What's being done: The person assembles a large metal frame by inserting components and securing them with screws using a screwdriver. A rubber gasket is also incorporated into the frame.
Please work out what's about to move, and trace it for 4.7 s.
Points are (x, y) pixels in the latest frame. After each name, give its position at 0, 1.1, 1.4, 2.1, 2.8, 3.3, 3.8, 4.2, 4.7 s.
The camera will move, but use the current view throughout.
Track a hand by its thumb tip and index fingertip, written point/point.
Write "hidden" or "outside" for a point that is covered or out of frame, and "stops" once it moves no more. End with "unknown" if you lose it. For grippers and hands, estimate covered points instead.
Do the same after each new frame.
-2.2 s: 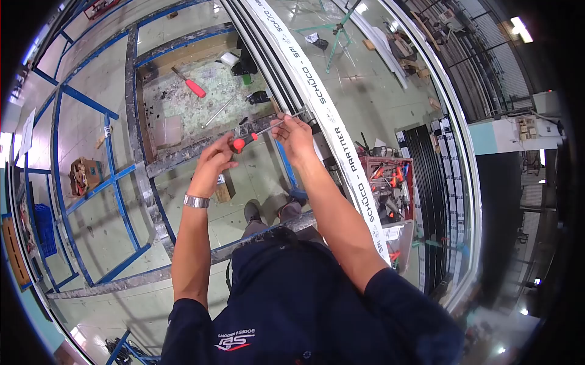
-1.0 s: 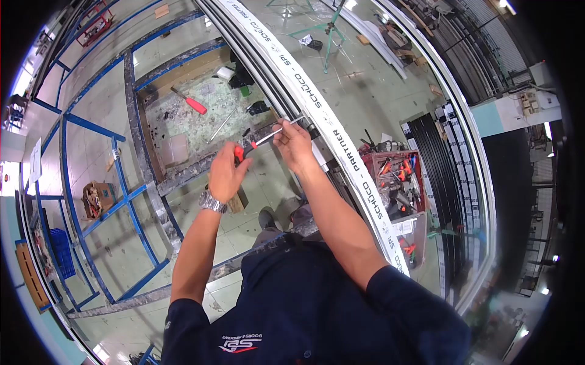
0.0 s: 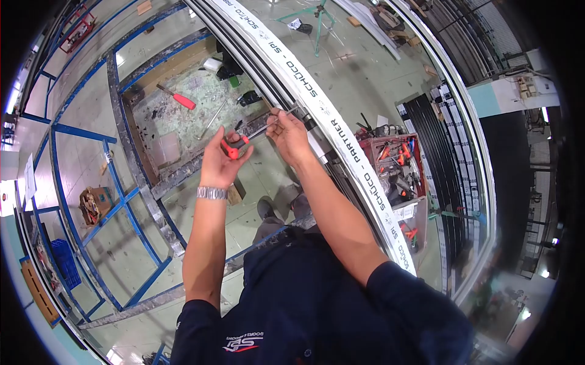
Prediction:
left hand: (222, 128)/(229, 135) (226, 149)/(230, 149) (231, 150)/(231, 149) (229, 144)/(232, 144) (225, 145)/(227, 146) (235, 154)/(219, 142) (234, 154)/(228, 148) (238, 158)/(232, 150) (221, 148)/(233, 153)
right hand: (283, 111)/(273, 111) (274, 110)/(269, 115) (279, 115)/(273, 120) (274, 117)/(268, 116) (271, 118)/(264, 119) (276, 115)/(269, 117) (275, 118)/(268, 115) (281, 114)/(273, 112) (283, 114)/(276, 112)

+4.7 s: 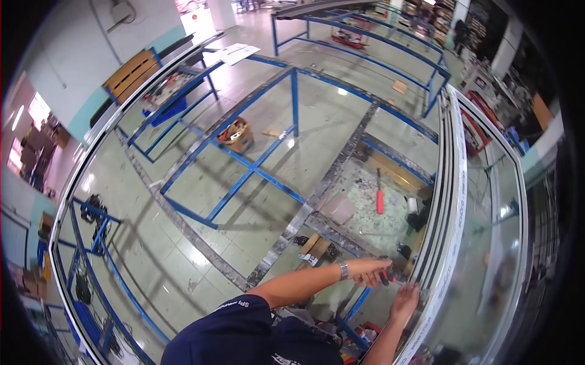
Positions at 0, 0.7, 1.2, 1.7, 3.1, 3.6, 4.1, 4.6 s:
red and black T-handle hex driver: (397, 281) (401, 282) (395, 286) (399, 282) (425, 268) (431, 277) (414, 301) (425, 267)
left hand: (388, 268)/(383, 274) (387, 285)/(390, 277) (388, 265)/(374, 285) (391, 275)/(394, 275) (420, 282)/(419, 286) (418, 287)/(422, 284) (408, 291)/(420, 286) (421, 283)/(419, 287)
right hand: (418, 287)/(416, 281) (421, 288)/(416, 281) (420, 289)/(416, 283) (420, 288)/(417, 283) (439, 240)/(437, 243) (452, 263)/(446, 259) (414, 325)/(419, 316) (439, 241)/(436, 238)

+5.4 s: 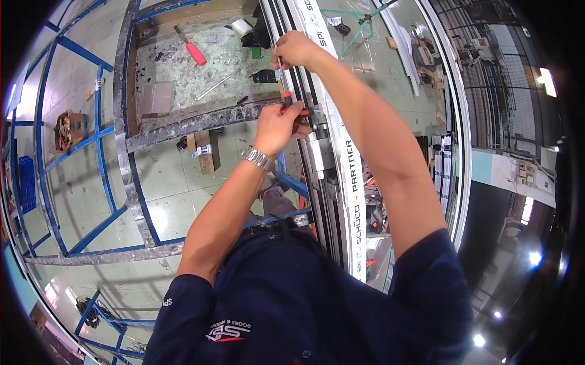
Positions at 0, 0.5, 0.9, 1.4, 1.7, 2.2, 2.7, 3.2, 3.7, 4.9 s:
red and black T-handle hex driver: (284, 88) (313, 108) (311, 113) (311, 135) (291, 100) (282, 88) (289, 91) (300, 107) (286, 92) (284, 87)
left hand: (301, 103)/(301, 114) (304, 118)/(300, 110) (305, 120)/(303, 113) (298, 124)/(302, 109) (295, 122)/(285, 122) (300, 110)/(296, 123) (302, 115)/(297, 115) (303, 119)/(293, 114) (295, 114)/(285, 113) (304, 105)/(303, 115)
right hand: (274, 53)/(274, 57) (332, 109)/(332, 93) (352, 107)/(330, 111) (343, 163)/(333, 161) (312, 54)/(308, 64) (268, 39)/(274, 45) (289, 33)/(288, 42) (328, 82)/(315, 92) (310, 38)/(300, 54) (271, 44)/(268, 52)

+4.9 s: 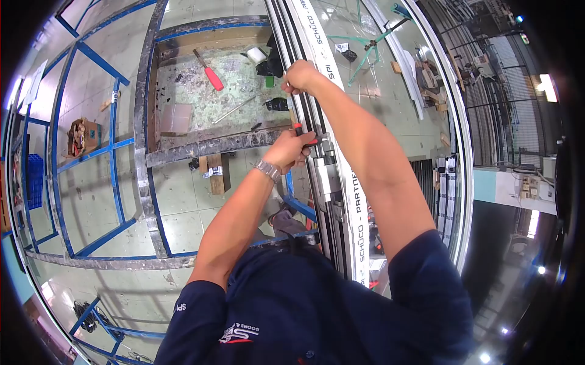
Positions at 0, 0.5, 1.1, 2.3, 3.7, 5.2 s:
red and black T-handle hex driver: (296, 117) (300, 117) (297, 114) (319, 199) (316, 250) (316, 200)
left hand: (314, 134)/(313, 143) (316, 137)/(312, 145) (310, 134)/(308, 142) (329, 217)/(327, 223) (315, 233)/(322, 223) (333, 219)/(331, 225)
right hand: (285, 75)/(282, 82) (291, 64)/(287, 73) (289, 65)/(287, 73) (320, 146)/(314, 149) (324, 273)/(326, 267) (309, 148)/(309, 148)

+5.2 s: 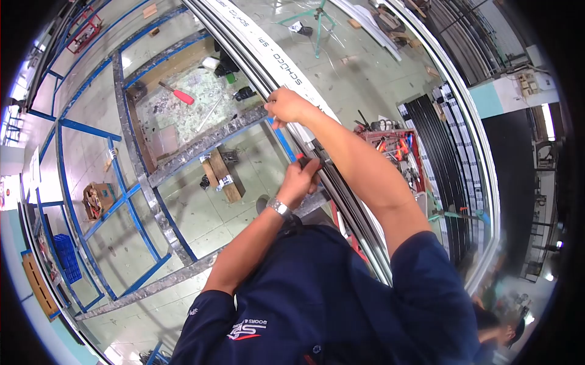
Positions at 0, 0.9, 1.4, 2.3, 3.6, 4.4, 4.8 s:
red and black T-handle hex driver: (294, 149) (329, 182) (329, 187) (310, 156) (308, 163) (326, 185) (326, 189)
left hand: (318, 161)/(321, 169) (322, 174)/(320, 163) (323, 173)/(322, 161) (313, 168)/(309, 165) (319, 170)/(317, 157) (320, 171)/(318, 161) (318, 173)/(317, 163)
right hand: (267, 106)/(270, 108) (363, 191)/(354, 191) (365, 202)/(353, 215) (314, 124)/(322, 129) (310, 130)/(317, 136) (365, 200)/(349, 204) (365, 213)/(347, 216)

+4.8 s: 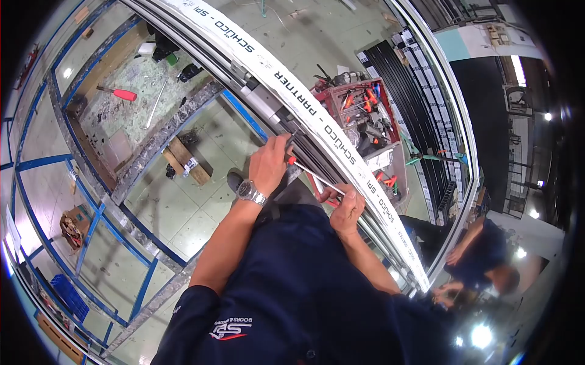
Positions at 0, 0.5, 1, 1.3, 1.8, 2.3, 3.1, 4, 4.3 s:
red and black T-handle hex driver: (302, 167) (302, 169) (303, 171) (304, 171) (300, 169) (307, 189) (241, 181) (244, 145) (251, 142)
long silver L-shaped hex key: (155, 105) (155, 105) (155, 105) (155, 105) (155, 105) (155, 105) (167, 103) (242, 107) (251, 104)
left hand: (289, 149)/(286, 138) (286, 149)/(286, 138) (287, 152)/(287, 140) (287, 153)/(289, 141) (283, 155)/(278, 142) (150, 119)/(143, 118) (166, 122)/(161, 123) (210, 107)/(211, 110) (227, 95)/(227, 100)
right hand: (351, 189)/(330, 193) (350, 193)/(328, 199) (349, 194)/(328, 199) (349, 196)/(328, 199) (338, 188)/(325, 179) (335, 172)/(318, 182) (241, 186)/(249, 189) (253, 108)/(248, 112) (269, 105)/(263, 108)

